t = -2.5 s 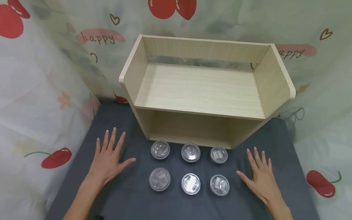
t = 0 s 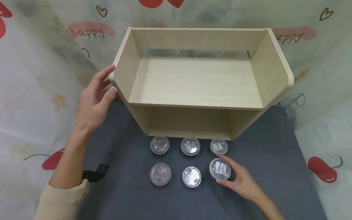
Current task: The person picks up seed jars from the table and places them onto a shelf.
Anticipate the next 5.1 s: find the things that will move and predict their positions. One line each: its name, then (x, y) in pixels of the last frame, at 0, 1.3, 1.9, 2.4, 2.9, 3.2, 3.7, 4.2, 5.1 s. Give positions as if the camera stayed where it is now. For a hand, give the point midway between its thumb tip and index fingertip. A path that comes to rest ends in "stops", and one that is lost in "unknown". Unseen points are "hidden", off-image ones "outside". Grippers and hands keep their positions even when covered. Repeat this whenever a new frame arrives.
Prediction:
clear plastic seed jar with red label: (220, 169) (205, 130) (191, 104) (179, 87) (169, 76) (161, 75) (153, 75) (151, 77) (148, 77)
left hand: (118, 79) (121, 64) stops
right hand: (215, 166) (200, 130) (186, 103) (175, 86) (165, 73) (157, 72) (149, 71) (146, 73) (144, 72)

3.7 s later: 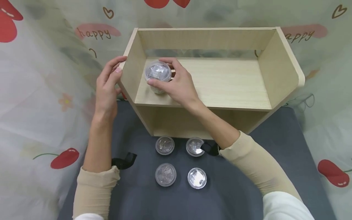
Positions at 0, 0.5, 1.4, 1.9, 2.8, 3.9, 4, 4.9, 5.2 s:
right hand: (155, 72) (152, 73) (150, 73) (155, 72) (174, 83) (207, 108) (210, 111) (231, 123) (232, 127)

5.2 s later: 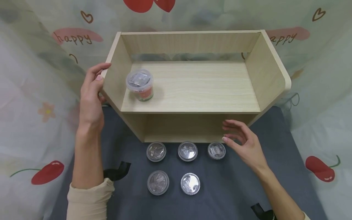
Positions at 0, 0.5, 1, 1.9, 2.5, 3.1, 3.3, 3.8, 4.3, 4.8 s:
right hand: (223, 130) (223, 136) (222, 139) (219, 144) (216, 146) (215, 148) (215, 148) (215, 148) (215, 147) (213, 144)

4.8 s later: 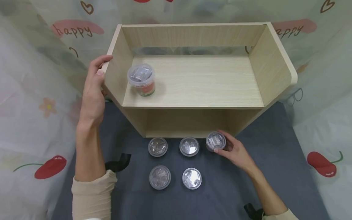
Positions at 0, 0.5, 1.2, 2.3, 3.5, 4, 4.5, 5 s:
clear plastic seed jar with red label: (216, 142) (214, 142) (213, 141) (218, 113) (200, 80) (192, 78) stops
right hand: (214, 140) (213, 141) (213, 139) (220, 113) (204, 76) (195, 74) (193, 75) (193, 71)

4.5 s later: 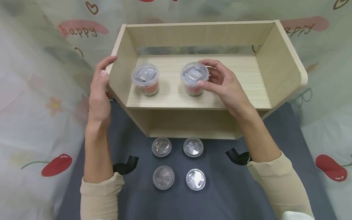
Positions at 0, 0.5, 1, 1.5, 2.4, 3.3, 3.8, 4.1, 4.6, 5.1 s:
right hand: (198, 75) (198, 71) (202, 69) (213, 74) (224, 106) (221, 136) (214, 149) (209, 155) (204, 162) (200, 169)

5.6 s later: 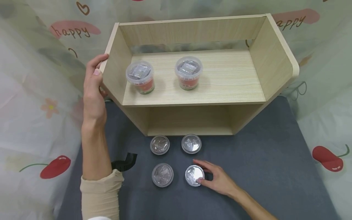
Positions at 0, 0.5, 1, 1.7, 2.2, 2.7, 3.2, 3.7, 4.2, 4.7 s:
clear plastic seed jar with red label: (194, 175) (194, 175) (194, 176) (200, 170) (204, 164) (210, 153) (217, 146) (223, 138) (231, 119) (236, 96)
right hand: (194, 169) (192, 173) (191, 172) (196, 167) (200, 161) (207, 149) (214, 143) (222, 136) (232, 118) (235, 95)

